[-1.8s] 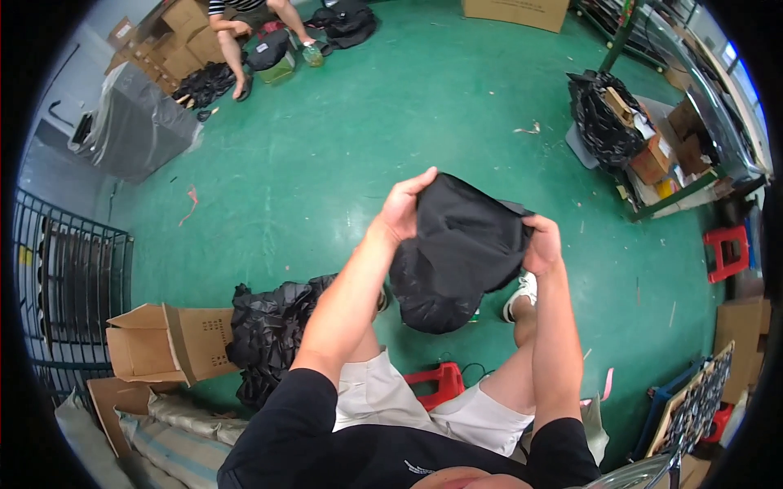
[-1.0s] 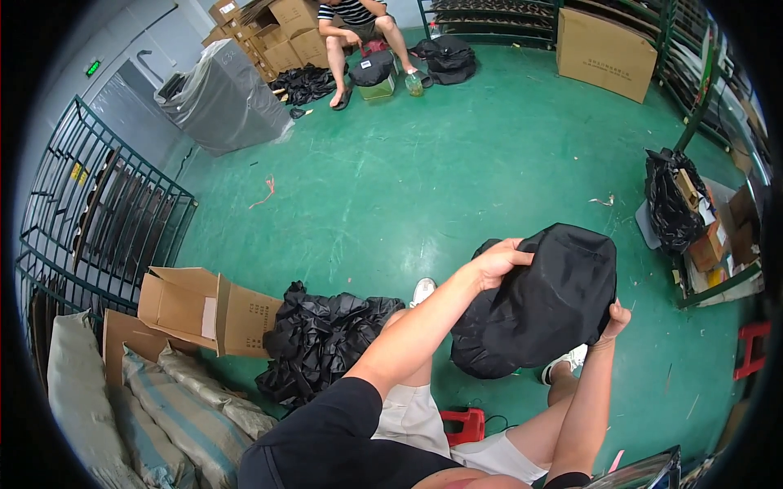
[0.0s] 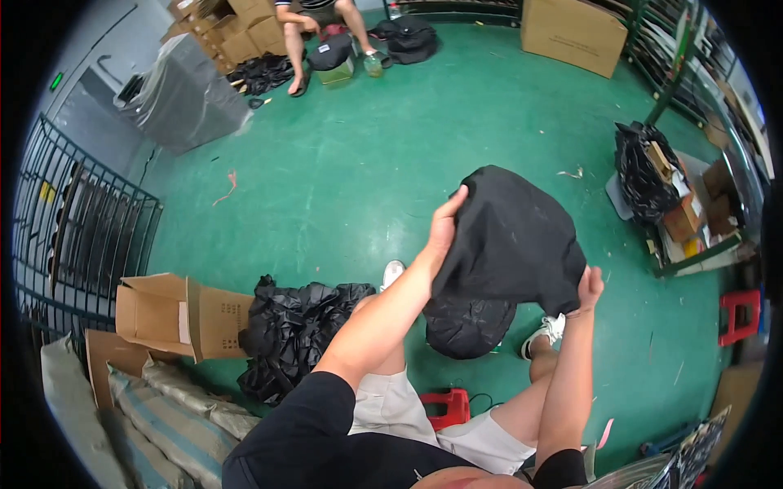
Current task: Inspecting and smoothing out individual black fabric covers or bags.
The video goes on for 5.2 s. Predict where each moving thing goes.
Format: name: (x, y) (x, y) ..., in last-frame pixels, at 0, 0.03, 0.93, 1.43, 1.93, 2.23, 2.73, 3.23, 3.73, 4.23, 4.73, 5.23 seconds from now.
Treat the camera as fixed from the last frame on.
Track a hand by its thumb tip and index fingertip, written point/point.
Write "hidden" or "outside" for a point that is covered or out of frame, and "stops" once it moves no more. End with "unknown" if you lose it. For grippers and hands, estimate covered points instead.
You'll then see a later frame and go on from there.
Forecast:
black fabric cover: (511, 238) (506, 238) (537, 239) (525, 253) (514, 235) (514, 235) (523, 171) (463, 260) (464, 286) stops
left hand: (461, 189)/(492, 196) (459, 186)/(493, 193) (483, 212)/(480, 181) (482, 223)/(497, 223) (455, 203)/(479, 196) (460, 203)/(484, 199) (483, 123)/(492, 128) (430, 260)/(434, 262) (429, 311)/(422, 323) (430, 317)/(425, 328) (425, 316)/(422, 325) (444, 318)/(442, 304)
right hand: (581, 265)/(562, 252) (584, 268)/(563, 252) (597, 256)/(583, 233) (591, 242)/(563, 227) (574, 241)/(559, 226) (565, 241)/(565, 222) (584, 146)/(578, 140) (503, 286)/(491, 280) (499, 329)/(497, 334) (497, 334)/(492, 333) (495, 332)/(498, 333) (542, 280)/(542, 277)

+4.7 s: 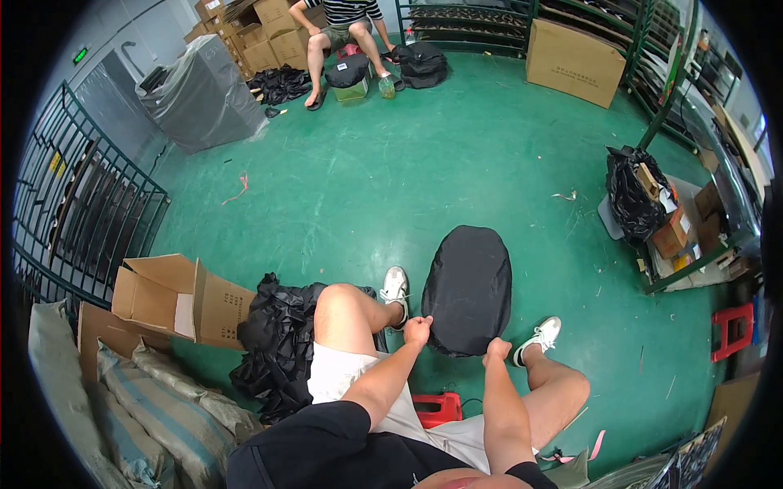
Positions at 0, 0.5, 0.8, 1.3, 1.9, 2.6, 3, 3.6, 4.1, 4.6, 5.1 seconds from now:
black fabric cover: hidden hidden hidden hidden hidden hidden hidden (339, 341) (312, 324) (376, 173) (526, 238)
left hand: (430, 317)/(427, 326) (451, 307)/(450, 295) (312, 270)/(306, 264) (335, 348)/(327, 340) (334, 339)/(332, 338) (340, 345)/(336, 346) (329, 339)/(329, 335) (332, 340)/(331, 338) (297, 304)/(298, 301) (423, 180)/(438, 166) (542, 310)/(557, 298)
right hand: (496, 338)/(500, 341) (544, 285)/(543, 284) (528, 307)/(529, 300) (520, 306)/(521, 296) (512, 308)/(516, 292) (530, 293)/(537, 288) (503, 300)/(510, 284) (512, 311)/(518, 296) (503, 306)/(509, 290) (486, 296)/(487, 282) (557, 250)/(541, 240)

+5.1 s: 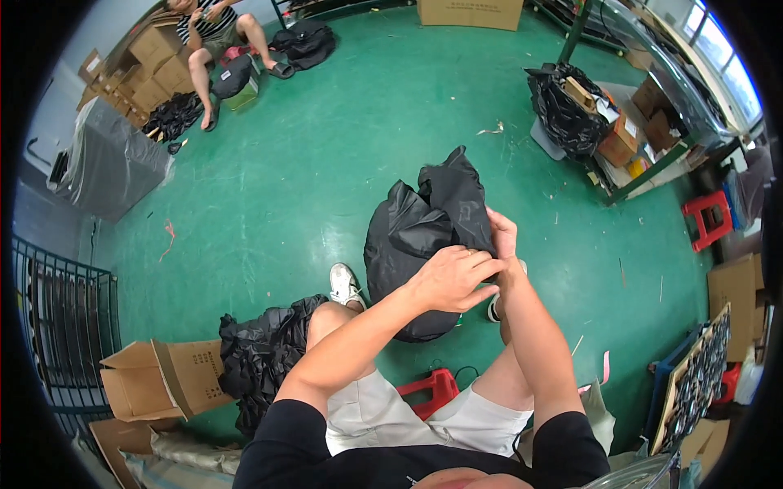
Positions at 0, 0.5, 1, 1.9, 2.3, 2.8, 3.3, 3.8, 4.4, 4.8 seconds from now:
black fabric cover: (450, 205) (468, 212) (426, 196) (426, 240) (428, 247) (448, 249) (443, 249) (428, 248) (443, 231) (443, 223)
left hand: (493, 284)/(505, 267) (420, 192)/(421, 194) (378, 182)/(385, 167) (416, 192)/(431, 201) (406, 190)/(398, 189) (449, 239)/(408, 181) (429, 211)/(426, 208) (414, 204)/(425, 221) (367, 209)/(402, 182) (366, 204)/(393, 183)
right hand: (491, 205)/(470, 197) (490, 217)/(477, 194) (495, 207)/(478, 185) (460, 218)/(455, 207) (464, 210)/(453, 206) (475, 211)/(461, 204) (473, 211)/(459, 205) (482, 212)/(456, 219) (531, 219)/(479, 204) (549, 223)/(500, 211)

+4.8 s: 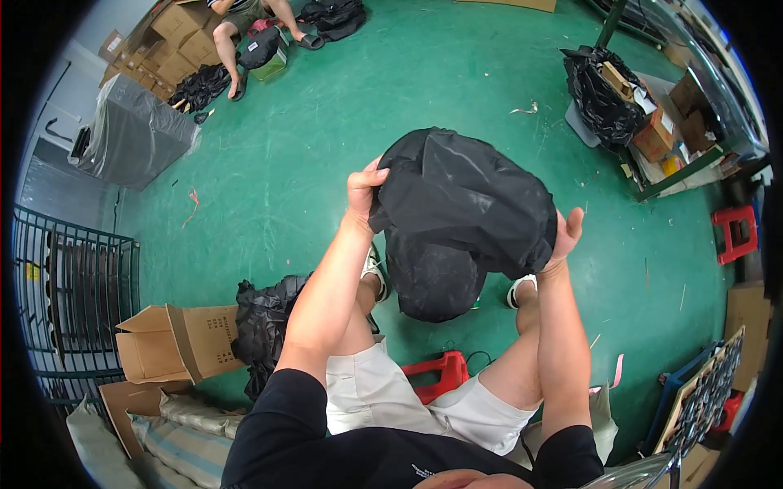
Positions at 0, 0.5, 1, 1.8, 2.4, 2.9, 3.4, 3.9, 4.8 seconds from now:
black fabric cover: (465, 198) (487, 198) (473, 157) (459, 185) (469, 178) (477, 174) (471, 172) (458, 95) (438, 235)
left hand: (384, 173)/(415, 153) (394, 174)/(427, 151) (384, 163)/(410, 146) (372, 151)/(394, 139) (417, 153)/(423, 133) (420, 168)/(428, 148) (405, 149)/(415, 148) (370, 68)/(381, 68) (398, 267)/(395, 279)
right hand: (577, 210)/(526, 192) (606, 212)/(555, 175) (605, 191)/(541, 163) (557, 182)/(530, 165) (533, 174)/(517, 162) (535, 184)/(527, 158) (529, 168)/(529, 152) (531, 74)/(528, 65) (479, 268)/(485, 270)

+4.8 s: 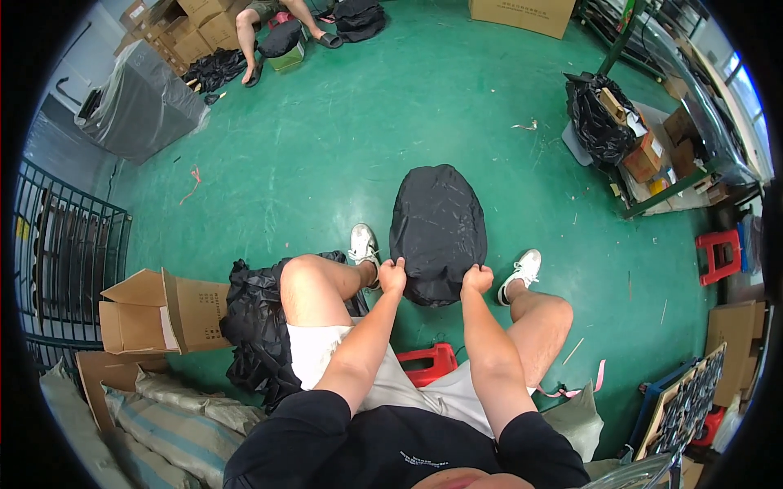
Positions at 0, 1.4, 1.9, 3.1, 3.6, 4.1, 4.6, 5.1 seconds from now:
left hand: (398, 256)/(395, 267) (430, 286)/(427, 295) (423, 289)/(420, 292) (431, 298)/(424, 304) (326, 275)/(319, 262) (324, 362)/(321, 360) (320, 346)/(313, 334) (326, 342)/(323, 339)
right hand: (475, 263)/(480, 265) (467, 281)/(471, 287) (462, 285)/(463, 284) (476, 229)/(485, 230) (467, 246)/(469, 234) (467, 246)/(467, 235) (458, 247)/(458, 235) (466, 248)/(470, 235)

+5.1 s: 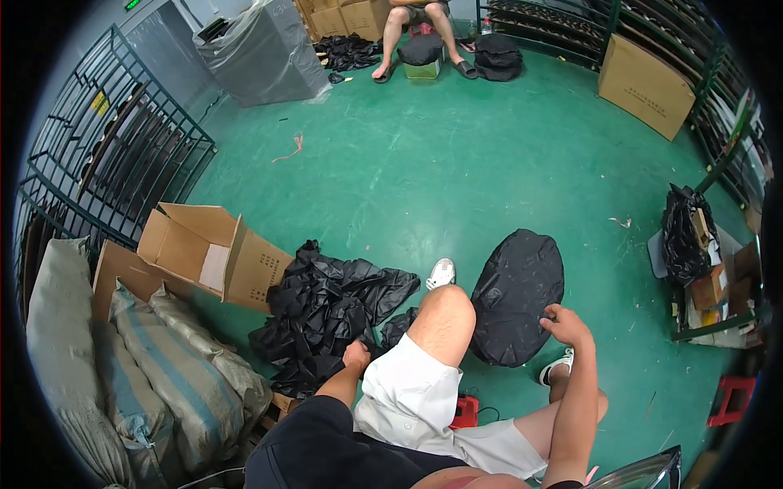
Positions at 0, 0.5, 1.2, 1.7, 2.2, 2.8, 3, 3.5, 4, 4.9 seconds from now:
black fabric cover: (365, 346) (368, 232) (609, 277) (601, 283) (585, 257) (573, 258) (570, 262) (588, 279) (586, 273) (570, 269)
left hand: (367, 352)/(364, 348) (352, 222)/(349, 236) (587, 260)/(589, 281) (585, 255)/(575, 266) (558, 215)/(562, 225) (558, 218)/(567, 225) (560, 222)/(573, 231) (589, 281)/(590, 247) (573, 241)/(578, 247) (563, 210)/(571, 214)
right hand: (543, 322)/(549, 311) (545, 321)/(550, 308) (610, 279)/(598, 269) (623, 280)/(608, 264) (624, 277)/(617, 271) (598, 275)/(625, 270) (586, 288)/(615, 252) (597, 274)/(591, 268) (600, 288)/(605, 269) (609, 280)/(607, 269)

